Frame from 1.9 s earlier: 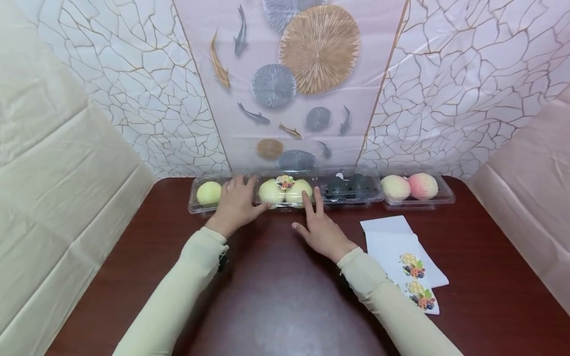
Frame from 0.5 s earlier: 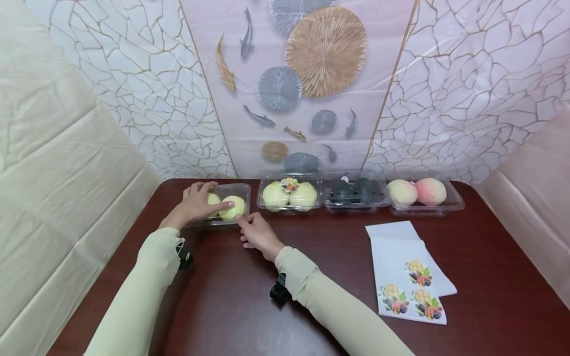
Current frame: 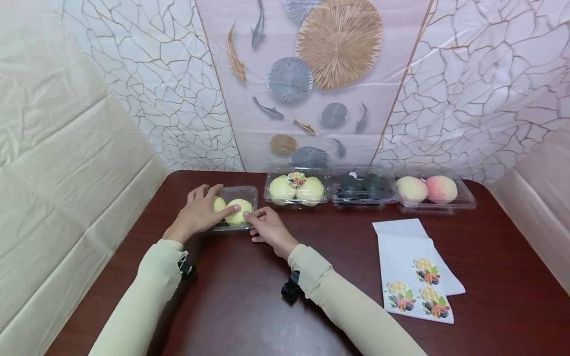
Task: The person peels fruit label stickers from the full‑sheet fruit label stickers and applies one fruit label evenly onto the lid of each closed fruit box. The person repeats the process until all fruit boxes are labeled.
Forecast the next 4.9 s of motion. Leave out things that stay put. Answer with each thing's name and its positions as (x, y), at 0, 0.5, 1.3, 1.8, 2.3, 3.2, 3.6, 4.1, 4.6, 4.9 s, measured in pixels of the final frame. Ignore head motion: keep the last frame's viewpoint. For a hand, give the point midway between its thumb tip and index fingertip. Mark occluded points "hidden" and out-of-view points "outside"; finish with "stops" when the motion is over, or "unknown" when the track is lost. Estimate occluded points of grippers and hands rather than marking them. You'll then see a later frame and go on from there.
clear box of two yellow fruits: (226, 209) (235, 227) (278, 253) (304, 258) (313, 260) (314, 259) stops
white sheet of fruit stickers: (413, 278) (413, 278) (413, 278) (413, 278) (413, 278) (414, 275) (418, 275) (423, 258) (351, 268) (342, 269)
fruit label sticker: (426, 271) (426, 271) (426, 271) (426, 271) (426, 271) (426, 272) (432, 275) (442, 255) (371, 267) (353, 282)
fruit label sticker: (401, 296) (401, 296) (401, 296) (401, 296) (400, 295) (400, 295) (403, 295) (392, 255) (324, 283) (305, 278)
left hand: (237, 195) (212, 201) (251, 242) (275, 250) (284, 250) (282, 250) (284, 251) (279, 250) (341, 278) (347, 286)
right hand: (256, 215) (267, 229) (314, 260) (349, 269) (358, 272) (431, 281) (440, 283) (432, 253) (369, 264) (350, 281)

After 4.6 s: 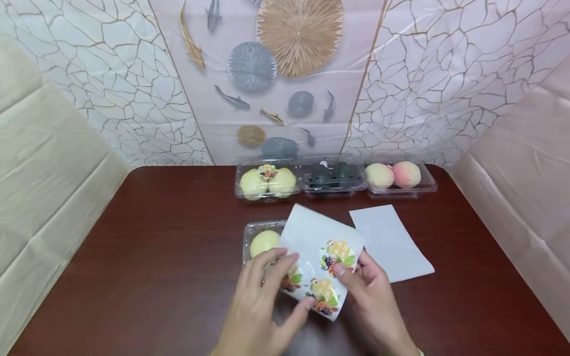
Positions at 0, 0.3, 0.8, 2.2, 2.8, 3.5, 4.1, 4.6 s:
white sheet of fruit stickers: (319, 259) (310, 262) (296, 270) (319, 289) (309, 290) (385, 248) (385, 255) (388, 257)
fruit label sticker: (338, 257) (320, 274) (304, 264) (308, 286) (288, 276) (284, 274) (283, 270) (295, 279)
fruit label sticker: (290, 278) (271, 274) (270, 297) hidden (303, 327) (372, 258) (373, 265) (378, 270)
left hand: (307, 271) (314, 278) (298, 269) (304, 294) (280, 277) (274, 269) (275, 266) (291, 280)
right hand: (337, 254) (319, 272) (316, 279) (316, 299) (337, 277) (406, 224) (413, 236) (305, 285)

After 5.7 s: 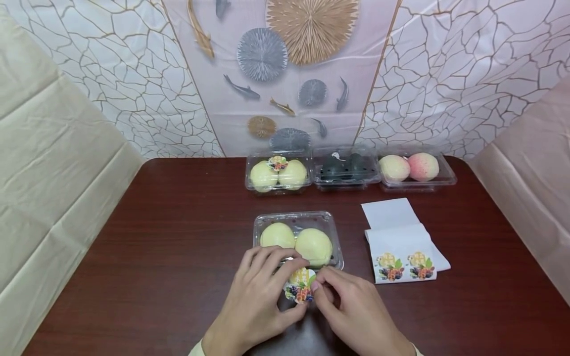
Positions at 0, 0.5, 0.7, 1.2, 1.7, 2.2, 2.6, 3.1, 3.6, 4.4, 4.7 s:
clear box of two yellow fruits: (297, 242) (297, 242) (297, 242) (297, 242) (297, 242) (297, 242) (297, 242) (297, 242) (297, 247) (289, 246) (264, 244)
fruit label sticker: (301, 285) (300, 275) (301, 271) (288, 246) (293, 237) (293, 238) (293, 238) (296, 238) (295, 240) (288, 241) (263, 238)
left hand: (310, 281) (309, 273) (305, 267) (297, 244) (307, 240) (306, 242) (303, 245) (305, 244) (302, 238) (268, 245) (244, 245)
right hand: (321, 289) (316, 280) (315, 269) (310, 261) (301, 234) (297, 237) (300, 234) (327, 228) (344, 229) (331, 242) (308, 241)

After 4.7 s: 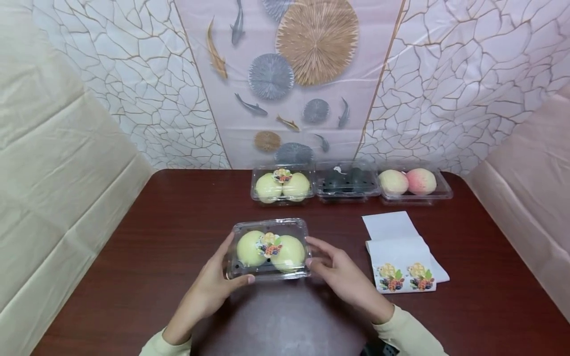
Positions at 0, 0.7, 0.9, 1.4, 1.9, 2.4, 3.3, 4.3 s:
clear box of two yellow fruits: (270, 249) (220, 236) (214, 233) (214, 214) (219, 196) (222, 185) (216, 182) (216, 182)
clear box of dark avocados: (348, 182) (348, 182) (348, 182) (348, 182) (348, 182) (348, 182) (348, 182) (338, 216)
fruit label sticker: (269, 244) (217, 231) (210, 228) (210, 209) (218, 192) (220, 178) (216, 175) (216, 175)
left hand: (250, 251) (205, 244) (206, 239) (205, 218) (214, 198) (220, 186) (278, 201) (290, 222)
right hand: (311, 248) (261, 235) (254, 230) (311, 215) (373, 197) (368, 193) (367, 186) (365, 227)

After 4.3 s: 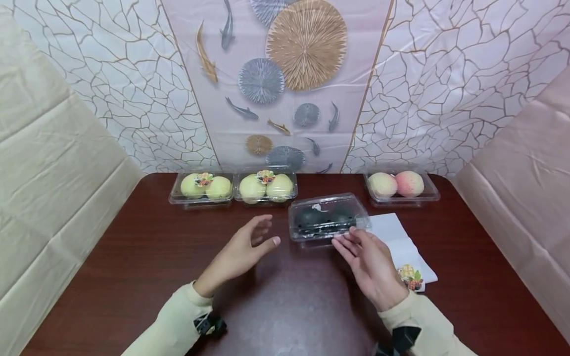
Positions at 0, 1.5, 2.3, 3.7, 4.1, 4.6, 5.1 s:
clear box of dark avocados: (328, 219) (291, 262) (290, 263) (287, 255) stops
white sheet of fruit stickers: (398, 263) (389, 262) (387, 262) (329, 253) (333, 253) (339, 247) (343, 247)
fruit label sticker: hidden (380, 278) (379, 276) (307, 262) (310, 259) (310, 265) (311, 287)
left hand: (281, 225) (269, 254) (268, 254) (305, 262) (314, 272) (316, 276) (318, 283)
right hand: (354, 229) (406, 265) (415, 264) (326, 273) (328, 271) (323, 282) (320, 289)

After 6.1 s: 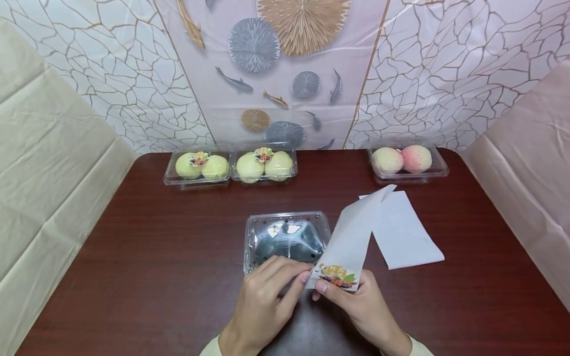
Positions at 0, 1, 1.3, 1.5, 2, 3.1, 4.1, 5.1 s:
white sheet of fruit stickers: (347, 243) (332, 235) (335, 238) (382, 230) (402, 237) (407, 241) stops
fruit label sticker: (309, 276) (299, 265) (292, 258) (279, 246) (276, 242) (293, 254) (295, 263) (292, 249)
left hand: (316, 269) (299, 262) (285, 253) (270, 245) (267, 243) (282, 246) (289, 257) (299, 250)
right hand: (321, 277) (325, 272) (349, 257) (391, 241) (394, 236) (314, 257) (311, 261) (311, 247)

